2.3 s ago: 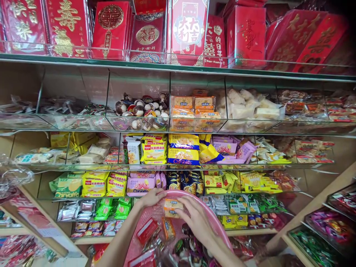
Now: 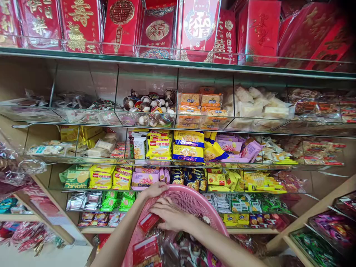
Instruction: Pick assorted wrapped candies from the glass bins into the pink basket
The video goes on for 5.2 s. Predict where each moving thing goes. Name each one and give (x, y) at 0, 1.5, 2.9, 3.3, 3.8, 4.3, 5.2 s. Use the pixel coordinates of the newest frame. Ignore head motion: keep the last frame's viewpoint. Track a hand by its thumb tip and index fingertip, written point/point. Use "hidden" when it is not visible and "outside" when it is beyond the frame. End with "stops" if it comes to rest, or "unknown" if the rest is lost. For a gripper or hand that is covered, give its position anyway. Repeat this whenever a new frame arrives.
red-edged snack packet: (146, 250) (146, 250) (151, 244) (151, 242) (152, 242) (150, 249) (149, 241)
right hand: (158, 228)/(148, 215) (145, 209)/(152, 219) outside/(150, 230) outside/(153, 254) (165, 240)/(163, 229) (162, 258)/(163, 243) (162, 252)/(153, 244)

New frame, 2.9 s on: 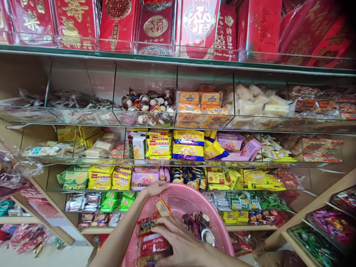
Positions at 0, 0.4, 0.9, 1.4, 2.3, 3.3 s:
right hand: outside/(151, 231) outside/(154, 254) (166, 240)/(164, 229) (163, 258)/(164, 243) (163, 253)/(154, 244) (183, 231)/(170, 213)

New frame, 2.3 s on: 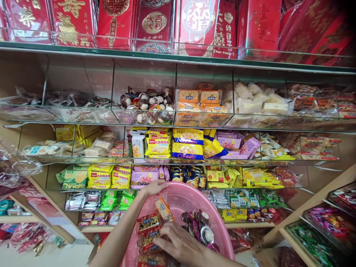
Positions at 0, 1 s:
pink plastic basket: (178, 230) (178, 222)
right hand: (163, 250)/(153, 242) (182, 229)/(170, 211)

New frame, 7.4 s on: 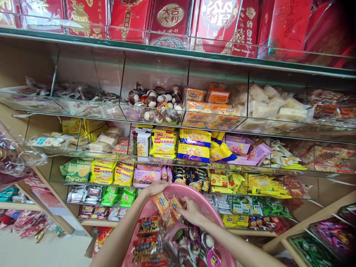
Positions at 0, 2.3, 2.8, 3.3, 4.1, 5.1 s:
pink plastic basket: (178, 231) (180, 208) (180, 219) (180, 231) stops
orange cracker packet: (195, 95) (193, 92) (208, 83) (181, 196) (177, 204) (176, 210)
right hand: (178, 208)/(179, 203) (193, 96)/(193, 86) (216, 92)/(212, 75) (182, 202)/(183, 193) (178, 205)/(178, 196) (186, 227)/(177, 198)

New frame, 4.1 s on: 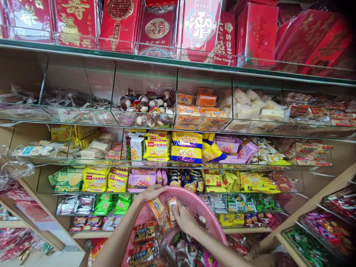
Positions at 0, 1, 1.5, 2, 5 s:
pink plastic basket: (175, 233) (176, 234) (175, 225) (175, 215) (176, 224)
orange cracker packet: (206, 100) (206, 100) (206, 100) (206, 100) (165, 200)
left hand: (168, 186)/(163, 194) (168, 187)/(164, 195) (167, 187)/(163, 195) (167, 186)/(165, 194) (165, 183)/(166, 185)
right hand: (174, 207)/(174, 199) (182, 230)/(173, 201) (178, 226)/(175, 200) (210, 114)/(205, 112) (167, 202)/(171, 193)

